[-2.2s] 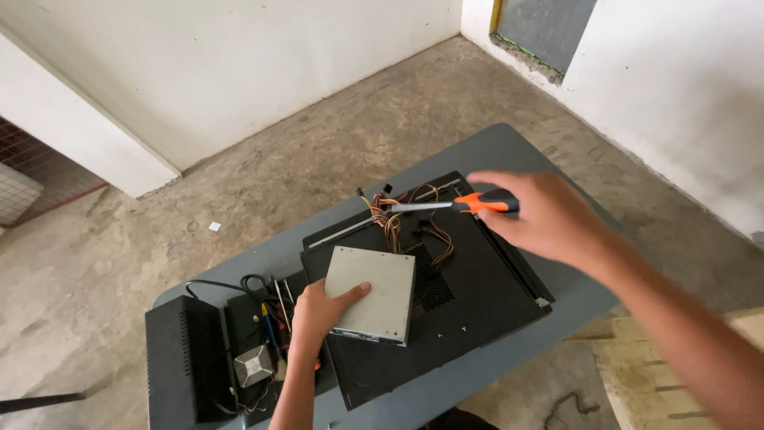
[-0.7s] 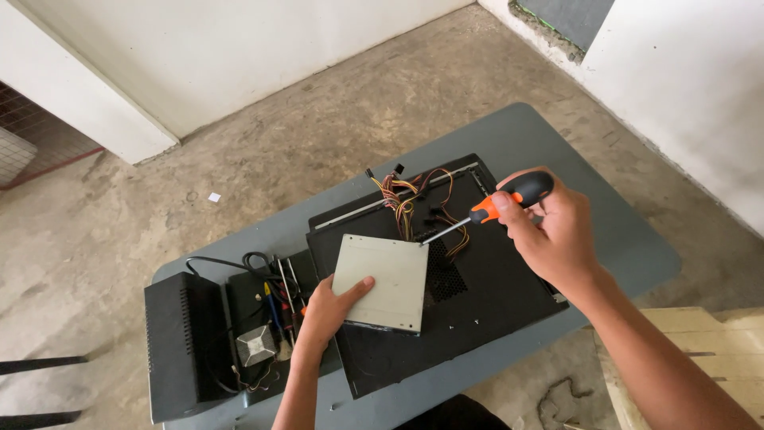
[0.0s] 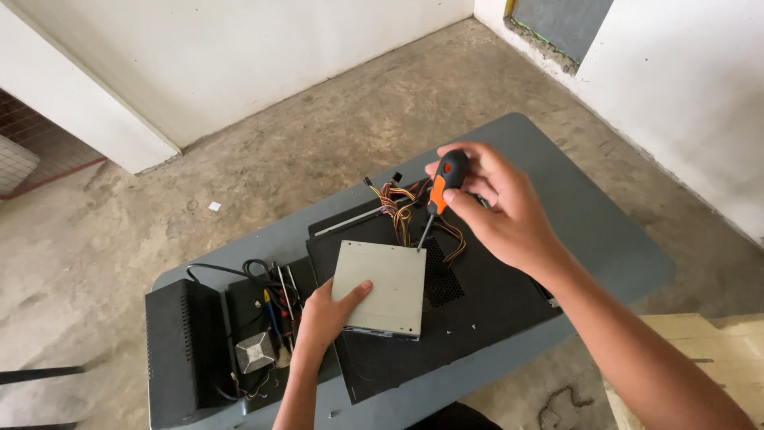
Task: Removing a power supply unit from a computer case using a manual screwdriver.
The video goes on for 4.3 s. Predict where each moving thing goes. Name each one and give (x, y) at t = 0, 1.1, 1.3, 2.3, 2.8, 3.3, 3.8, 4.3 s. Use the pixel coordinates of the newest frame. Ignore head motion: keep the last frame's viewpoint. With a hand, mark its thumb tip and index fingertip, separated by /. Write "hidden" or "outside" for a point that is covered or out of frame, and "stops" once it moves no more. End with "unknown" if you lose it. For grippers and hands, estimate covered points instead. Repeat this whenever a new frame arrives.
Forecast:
orange and black screwdriver: (438, 197) (423, 204) (409, 199) (439, 193) (478, 209) (472, 212) (459, 209) (456, 207)
left hand: (368, 282)/(360, 285) (367, 282)/(356, 283) (367, 281)/(357, 283) (375, 283)/(332, 259) (428, 285)/(408, 242) (429, 281)/(421, 251) stops
right hand: (448, 194)/(441, 161) (433, 167)/(426, 169) (409, 160)/(416, 176) (462, 169)/(438, 166) (493, 199)/(490, 194) (485, 217)/(455, 179) (488, 217)/(445, 200) (465, 197)/(487, 205)

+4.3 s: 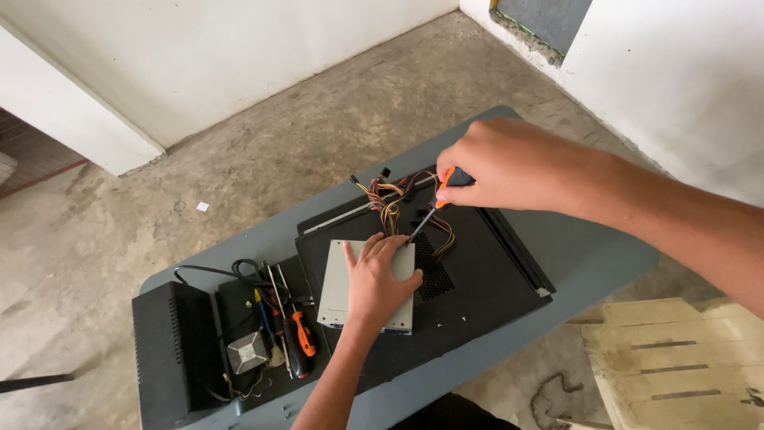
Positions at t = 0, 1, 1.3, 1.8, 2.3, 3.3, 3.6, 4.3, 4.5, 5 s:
orange and black screwdriver: (441, 197) (441, 207) (445, 206) (426, 206) (432, 199) (434, 217) (442, 203) (444, 205) (446, 201) (455, 196)
left hand: (417, 272)/(407, 243) (418, 273)/(407, 244) (418, 274)/(407, 245) (419, 272)/(407, 244) (425, 284)/(368, 230) (422, 289)/(342, 228) (429, 293)/(352, 225) (426, 297)/(358, 227) stops
right hand: (449, 187)/(470, 195) (454, 195)/(476, 200) (473, 208)/(447, 192) (431, 213)/(429, 208) (432, 200)/(418, 182) (426, 207)/(427, 191) (456, 205)/(432, 174) (473, 209)/(428, 171) (447, 220)/(435, 171) (455, 206)/(449, 177)

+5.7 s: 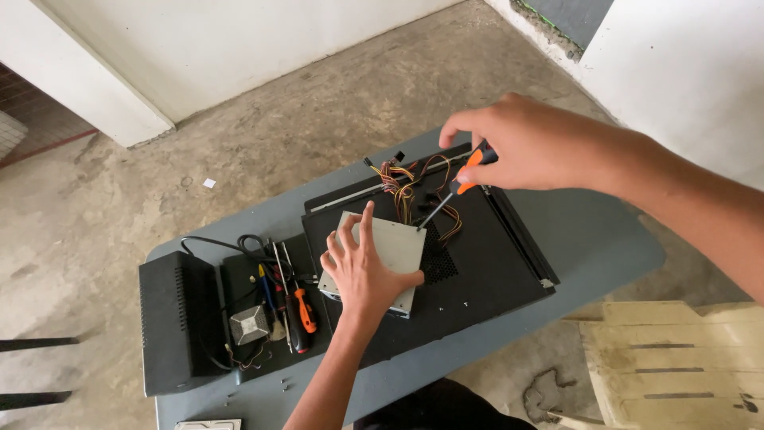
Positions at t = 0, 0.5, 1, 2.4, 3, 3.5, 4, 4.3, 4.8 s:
small screw: (419, 229) (419, 229) (418, 226) (403, 235) (399, 238) (403, 235) stops
right hand: (472, 173)/(453, 156) (465, 171)/(456, 149) (467, 176)/(455, 149) (442, 169)/(462, 166) (440, 181)/(468, 180) (470, 195)/(456, 160) (485, 193)/(458, 170) (463, 176)/(470, 177) (470, 191)/(459, 182)

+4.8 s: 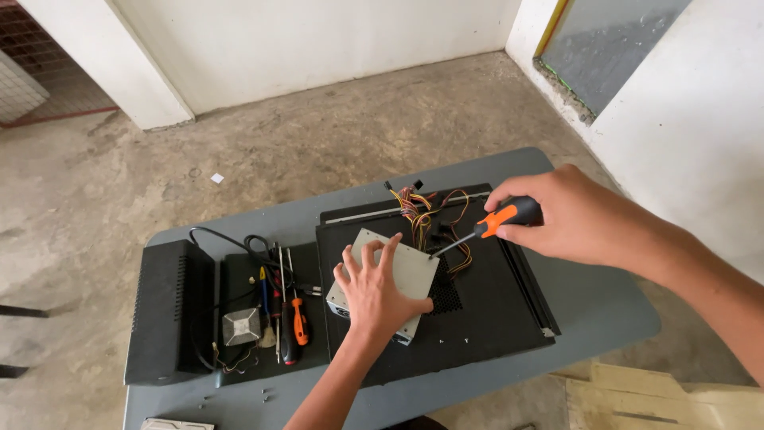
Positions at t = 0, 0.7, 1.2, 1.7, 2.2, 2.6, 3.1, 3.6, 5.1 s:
orange and black screwdriver: (491, 225) (504, 211) (528, 220) (511, 220) (502, 222) (490, 223) (517, 216) (550, 293) (537, 300)
left hand: (428, 304)/(397, 237) (385, 271)/(354, 289) (385, 276)/(357, 300) (386, 277)/(356, 298) (384, 277)/(357, 301) (385, 278)/(345, 266) (424, 258)/(428, 250) (423, 254)/(416, 255) (432, 262)/(425, 258)
right hand: (502, 232)/(491, 222) (514, 195)/(515, 199) (545, 204)/(543, 206) (524, 207)/(527, 205) (512, 212)/(515, 211) (496, 213)/(503, 208) (530, 202)/(536, 201) (575, 293)/(571, 302) (564, 302)/(553, 310)

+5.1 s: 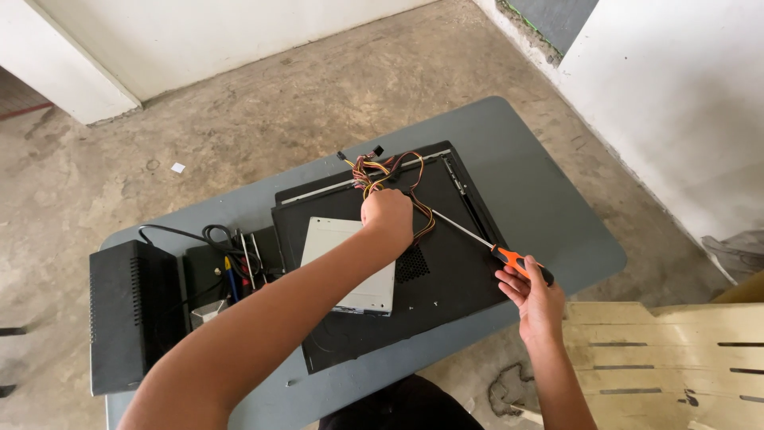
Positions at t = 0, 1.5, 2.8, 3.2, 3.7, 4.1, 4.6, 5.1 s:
orange and black screwdriver: (504, 256) (478, 250) (466, 249) stops
left hand: (396, 231)/(389, 228) (431, 300)/(434, 306) (316, 280)/(310, 270) (315, 276)/(308, 270) (315, 276)/(300, 272) (317, 281)/(305, 272) (324, 277)/(296, 276) (333, 267)/(311, 266)
right hand: (529, 255)/(520, 264) (480, 273)/(491, 262) (370, 302)/(387, 271) (366, 299)/(377, 274) (374, 293)/(395, 257) (366, 294)/(384, 254) (360, 291)/(395, 260) (347, 281)/(380, 276)

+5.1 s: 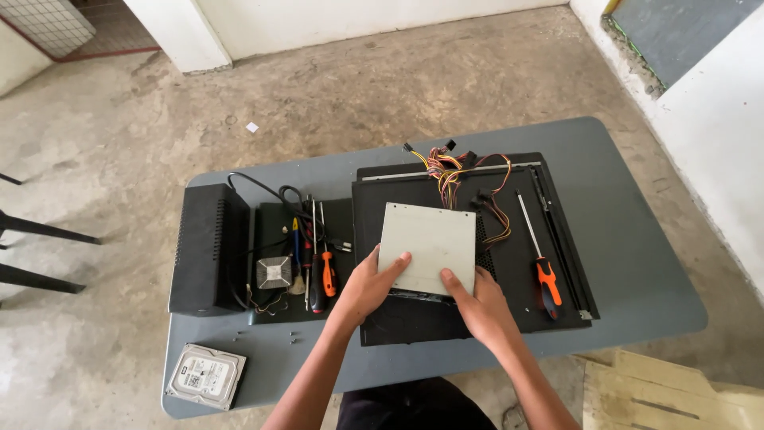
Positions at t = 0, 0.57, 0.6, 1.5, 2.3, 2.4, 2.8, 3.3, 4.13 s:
left hand: (423, 249)/(389, 243) (417, 252)/(390, 246) (415, 252)/(388, 245) (417, 247)/(404, 237) (416, 251)/(398, 241) (416, 252)/(397, 241) (422, 206)/(400, 183) (405, 221)/(390, 212) (407, 224)/(393, 222)
right hand: (431, 265)/(454, 270) (430, 256)/(450, 269) (430, 257)/(450, 270) (452, 268)/(445, 257) (444, 268)/(461, 261) (445, 268)/(462, 258) (422, 267)/(479, 214) (452, 237)/(472, 225) (446, 258)/(469, 229)

